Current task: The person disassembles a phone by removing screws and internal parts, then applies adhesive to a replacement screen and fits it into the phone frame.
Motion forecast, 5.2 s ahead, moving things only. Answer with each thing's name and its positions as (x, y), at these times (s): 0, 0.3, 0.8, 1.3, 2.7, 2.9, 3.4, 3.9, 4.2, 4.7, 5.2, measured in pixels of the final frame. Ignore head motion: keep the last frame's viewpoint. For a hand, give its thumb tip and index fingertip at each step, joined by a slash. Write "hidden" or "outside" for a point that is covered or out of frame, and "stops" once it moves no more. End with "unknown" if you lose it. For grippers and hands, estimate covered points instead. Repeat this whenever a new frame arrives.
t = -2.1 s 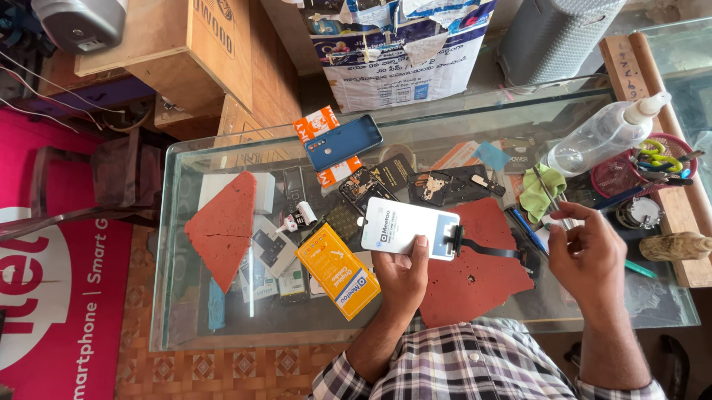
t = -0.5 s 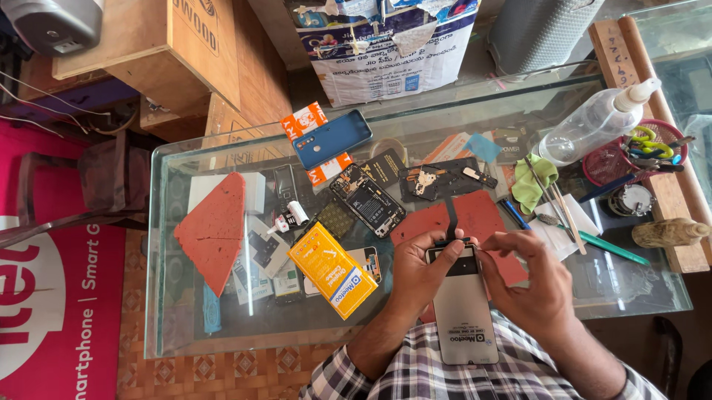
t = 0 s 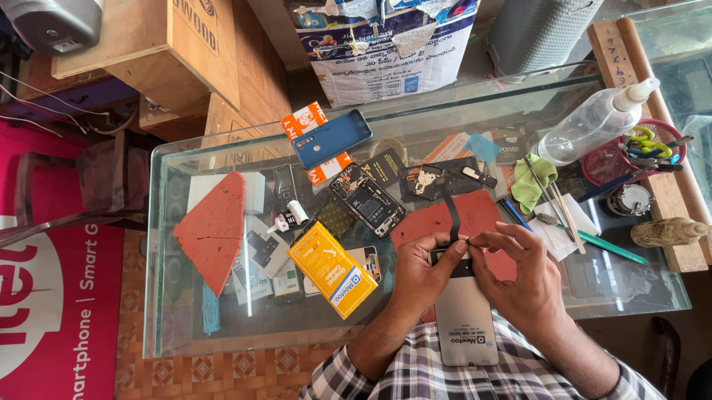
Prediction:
left hand: (462, 245)/(467, 241) (463, 246)/(468, 244) (456, 241)/(466, 241) (454, 240)/(464, 240) (458, 240)/(464, 244) (459, 240)/(467, 247) (456, 237)/(466, 243) (432, 230)/(471, 239) (438, 236)/(478, 236) (459, 244)/(481, 234) (465, 252)/(478, 233)
right hand: (474, 249)/(505, 227) (475, 252)/(505, 223) (462, 264)/(486, 242) (469, 249)/(487, 235) (471, 250)/(490, 222) (472, 251)/(491, 219) (462, 268)/(477, 246) (527, 237)/(539, 192) (480, 266)/(483, 247) (480, 269)/(475, 259) (481, 271)/(479, 264)

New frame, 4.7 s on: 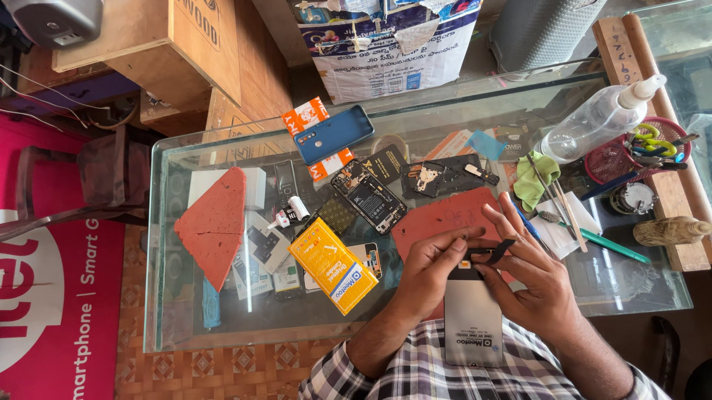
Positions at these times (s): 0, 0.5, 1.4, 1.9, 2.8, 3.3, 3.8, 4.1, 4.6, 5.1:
replacement phone screen with flex cable: (473, 311) (473, 311) (476, 312) (485, 316) (463, 253) (459, 258) (460, 257) (463, 261) stops
left hand: (461, 240)/(483, 230) (467, 248)/(480, 229) (472, 266)/(480, 229) (480, 283)/(462, 232) (408, 248)/(408, 240) (428, 259)/(429, 240) (428, 261)/(430, 244) (429, 263)/(431, 248) (427, 262)/(432, 253) (424, 264)/(429, 254)
right hand: (482, 265)/(477, 255) (483, 267)/(481, 260) (503, 275)/(511, 230) (498, 277)/(488, 268) (514, 250)/(514, 236) (525, 261)/(522, 250) (537, 253)/(523, 244) (543, 248)/(521, 251) (551, 259)/(523, 253) (573, 249)/(562, 254)

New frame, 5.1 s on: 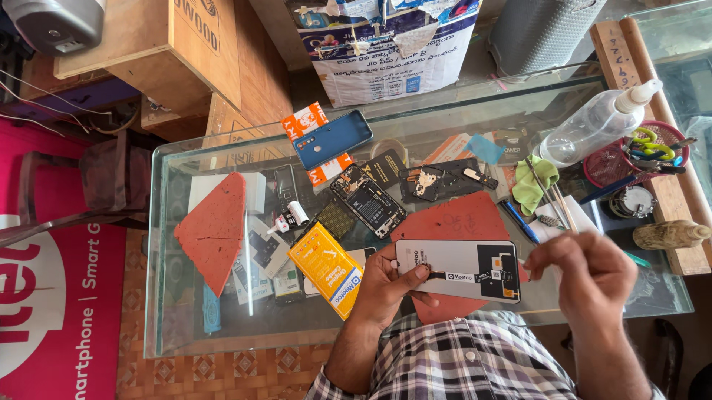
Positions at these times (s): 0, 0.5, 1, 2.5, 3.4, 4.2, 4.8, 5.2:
replacement phone screen with flex cable: (458, 270) (458, 261) (437, 255) (318, 262) stops
black phone frame: (368, 201) (368, 201) (368, 201) (388, 210) (399, 243) (439, 245) stops
squarish red rubber mat: (453, 228) (453, 228) (453, 228) (453, 228) (453, 228) (453, 228) (453, 228) (496, 236)
crusty brown glue bottle: (670, 234) (670, 234) (670, 234) (670, 234) (670, 234) (670, 234) (668, 224) (656, 220)
left hand: (422, 268)/(428, 258) (429, 266)/(429, 246) (402, 254)/(382, 229) (392, 182)/(350, 153) (365, 243)/(406, 197) (437, 244)/(425, 199) (434, 234)/(428, 203) (432, 235)/(427, 207)
right hand: (571, 253)/(560, 258) (514, 260)/(511, 258) (486, 261)/(482, 261) (486, 261)/(486, 253) (479, 263)/(481, 254) (622, 229)/(648, 235) (645, 234)/(698, 233) (519, 265)/(539, 244)

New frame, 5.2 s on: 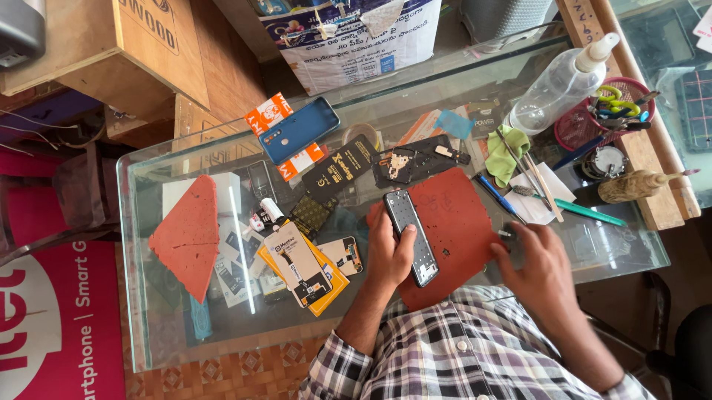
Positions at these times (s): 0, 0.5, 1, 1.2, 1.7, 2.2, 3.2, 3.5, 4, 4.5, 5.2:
black phone frame: (412, 237) (381, 229) (372, 203) (366, 202) (398, 241) (400, 241) (403, 243) (406, 246) stops
squarish red rubber mat: (445, 233) (407, 244) (393, 246) (385, 250) (443, 236) (437, 241) stops
crusty brown glue bottle: (632, 187) (632, 187) (632, 187) (632, 187) (632, 187) (632, 187) (632, 187) (632, 187) (632, 187) (593, 207) (458, 225)
small roll of tape: hidden hidden (445, 259) (445, 259) hidden hidden (501, 220) (533, 241) stops
left hand: (408, 226)/(401, 198) (390, 233)/(386, 212) (372, 233)/(382, 218) (373, 232)/(383, 217) (394, 239)/(389, 209) (399, 237)/(389, 204) (402, 238)/(401, 228) (406, 238)/(405, 225) (407, 232)/(386, 197) (409, 230)/(388, 196) (410, 232)/(393, 199)
right hand: (497, 247)/(515, 224) (423, 293)/(422, 277) (424, 316)/(403, 292) (408, 323)/(392, 300) (489, 264)/(507, 275) (448, 299)/(443, 261) (498, 230)/(501, 226) (525, 252)/(533, 243) (654, 202)/(685, 196) (572, 219)/(614, 199) (448, 233)/(454, 206)

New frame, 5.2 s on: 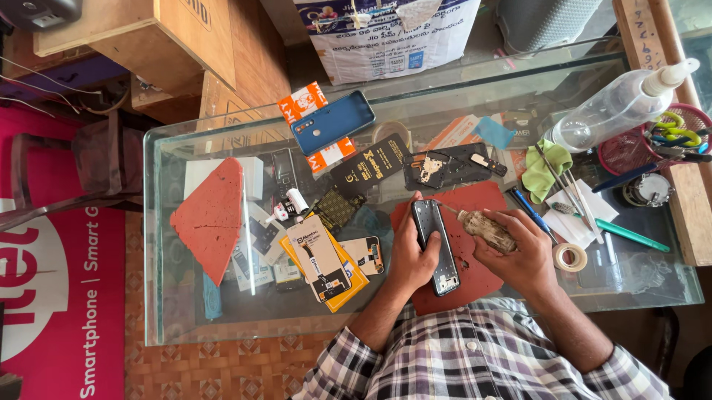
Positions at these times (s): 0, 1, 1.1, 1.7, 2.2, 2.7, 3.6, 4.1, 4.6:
black phone frame: (435, 247) (435, 247) (434, 247) (435, 245) (429, 236) (426, 231) (426, 231) (434, 243) (436, 243)
crusty brown glue bottle: (487, 231) (490, 231) (491, 234) (496, 248) (522, 300) (507, 310) (524, 293) (663, 227) (680, 214)
left hand: (436, 233)/(421, 197) (434, 232)/(419, 197) (434, 232)/(418, 196) (434, 231)/(418, 196) (427, 224)/(410, 187) (424, 224)/(408, 194) (423, 224)/(400, 187) (434, 229)/(423, 195) (436, 230)/(417, 193)
right hand: (477, 238)/(488, 211) (481, 240)/(491, 214) (483, 241)/(494, 215) (486, 256)/(497, 229) (513, 311)/(519, 280) (499, 322)/(501, 288) (515, 303)/(521, 274) (652, 240)/(695, 223) (678, 216)/outside

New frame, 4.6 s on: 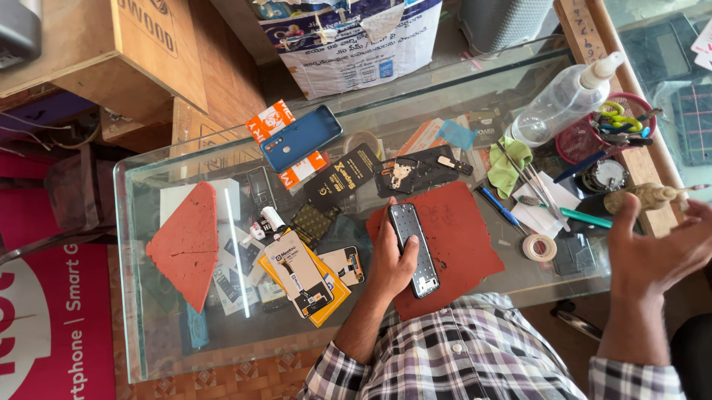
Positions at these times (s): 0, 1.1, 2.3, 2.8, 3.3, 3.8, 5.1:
metal tweezers: (550, 198) (437, 217) (441, 219) (442, 219) (438, 217) (434, 228) (446, 222)
right hand: (633, 202)/(686, 214) (443, 229)/(424, 208) (440, 230)/(426, 208) (440, 232)/(426, 209) (440, 226)/(427, 207) (441, 240)/(434, 230) (449, 230)/(449, 217)

